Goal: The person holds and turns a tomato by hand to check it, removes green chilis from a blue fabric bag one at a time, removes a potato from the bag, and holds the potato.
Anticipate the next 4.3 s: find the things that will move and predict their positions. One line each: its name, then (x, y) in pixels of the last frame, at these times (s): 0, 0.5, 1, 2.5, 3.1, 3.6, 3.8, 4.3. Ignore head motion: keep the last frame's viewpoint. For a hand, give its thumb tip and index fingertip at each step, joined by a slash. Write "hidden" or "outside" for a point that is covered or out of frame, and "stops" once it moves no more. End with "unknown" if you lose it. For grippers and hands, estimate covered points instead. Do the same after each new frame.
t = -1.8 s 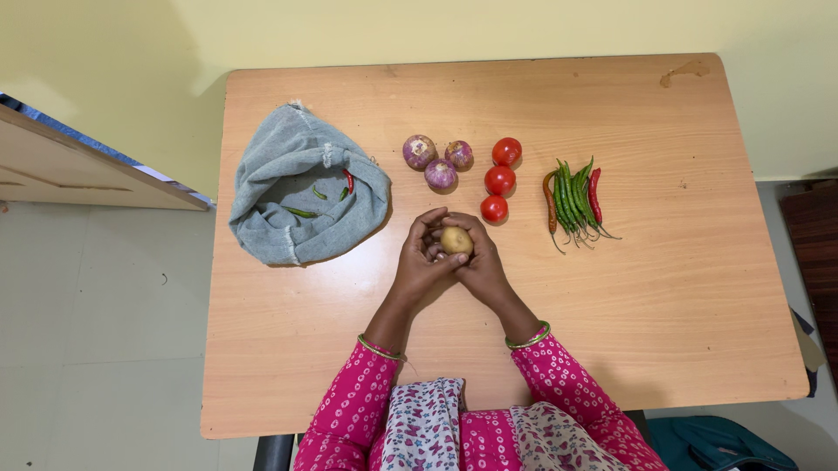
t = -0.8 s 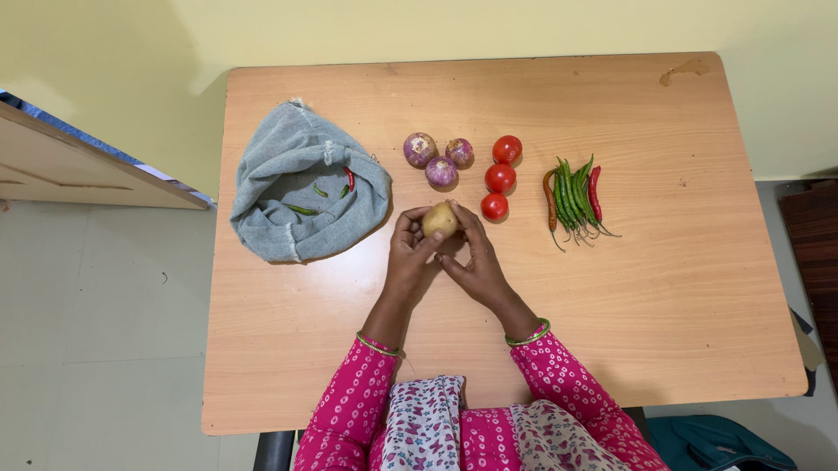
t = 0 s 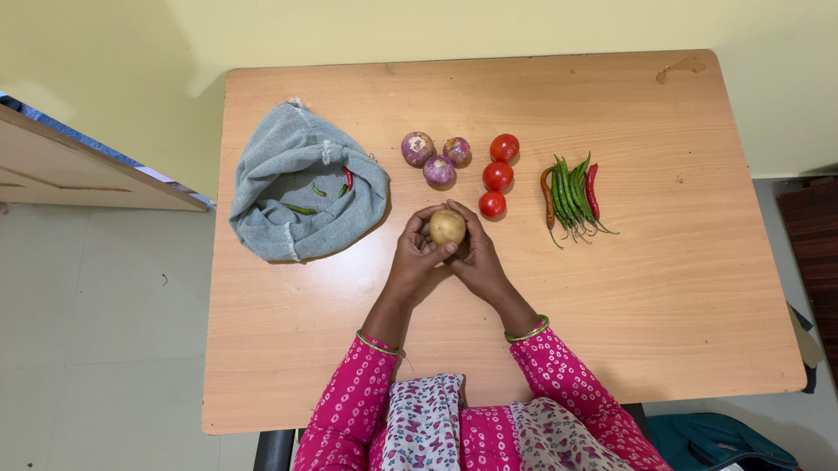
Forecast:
round light-brown potato: (446, 228) (425, 220) (450, 236) (428, 230) (447, 244) (439, 232) (424, 221) (419, 220)
left hand: (455, 245)/(443, 210) (440, 229)/(417, 204) (465, 254)/(448, 218) (443, 242)/(419, 212) (464, 260)/(447, 221) (448, 249)/(433, 213) (435, 235)/(414, 208) (427, 228)/(413, 207)
right hand: (440, 255)/(448, 202) (434, 261)/(430, 217) (441, 257)/(443, 218) (438, 256)/(440, 209) (444, 262)/(437, 218) (440, 258)/(446, 207) (434, 257)/(441, 207) (432, 259)/(437, 211)

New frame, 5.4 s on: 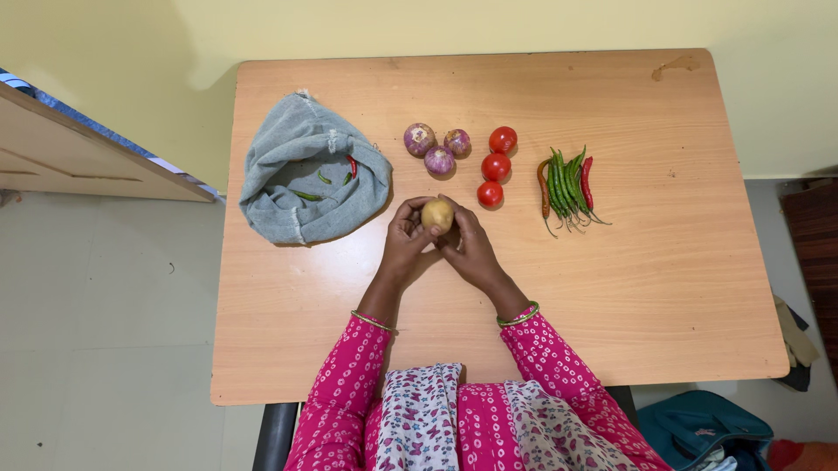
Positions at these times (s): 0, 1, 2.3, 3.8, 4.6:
round light-brown potato: (437, 216) (446, 228) (442, 227) (446, 221) (470, 229)
left hand: (440, 228)/(432, 201) (456, 242)/(446, 206) (455, 236)/(450, 211) (455, 235)/(446, 205) (437, 216)/(434, 197)
right hand: (435, 240)/(442, 197) (441, 248)/(436, 206) (440, 245)/(435, 204) (440, 239)/(446, 193) (450, 238)/(474, 207)

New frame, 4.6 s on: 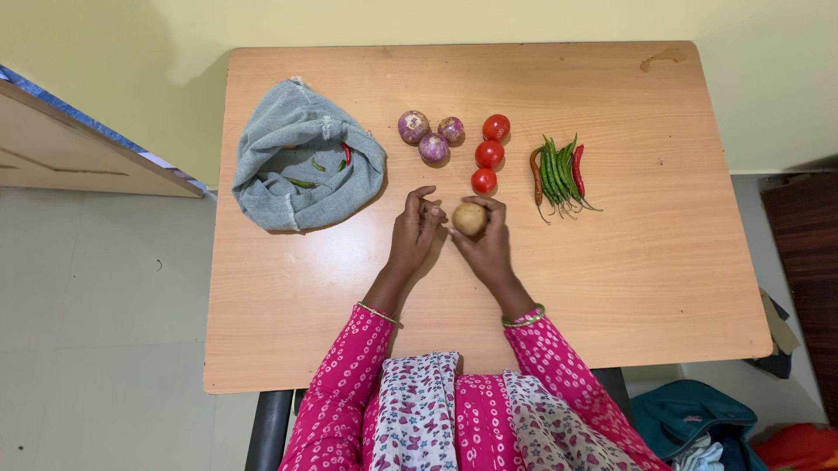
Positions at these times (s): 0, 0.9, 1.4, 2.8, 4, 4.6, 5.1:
round light-brown potato: (469, 218) (531, 233) (541, 232) (548, 234) stops
oval yellow-brown potato: hidden (289, 137) (288, 137) hidden (417, 226) (431, 231) (443, 236)
left hand: (436, 208)/(433, 190) (286, 146)/(276, 115) (301, 148)/(279, 117) (427, 210)/(445, 201) (404, 211)/(416, 208) (473, 235)/(464, 196) (432, 218)/(448, 194)
right hand: (448, 230)/(472, 199) (523, 240)/(537, 217) (536, 245)/(542, 222) (431, 221)/(424, 200) (415, 233)/(421, 199) (468, 207)/(447, 187) (443, 235)/(431, 226)

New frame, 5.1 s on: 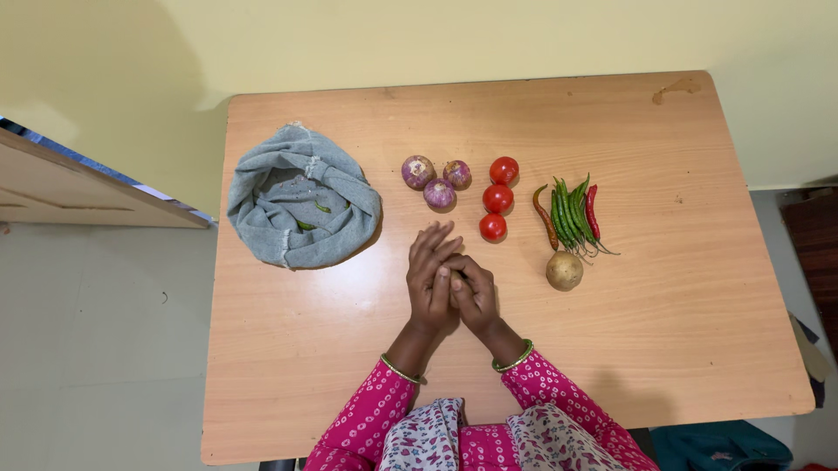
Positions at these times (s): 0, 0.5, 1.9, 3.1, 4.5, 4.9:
oval yellow-brown potato: (454, 280) (460, 267) (456, 262) (450, 270) (450, 275) (458, 269)
left hand: (443, 265)/(459, 237) (467, 264)/(456, 231) (444, 253)/(441, 216) (424, 250)/(434, 214) (429, 245)/(447, 223) (449, 255)/(453, 230)
right hand: (454, 277)/(441, 267) (475, 261)/(456, 246) (464, 253)/(452, 237) (461, 259)/(447, 245) (454, 260)/(442, 252) (472, 249)/(459, 242)

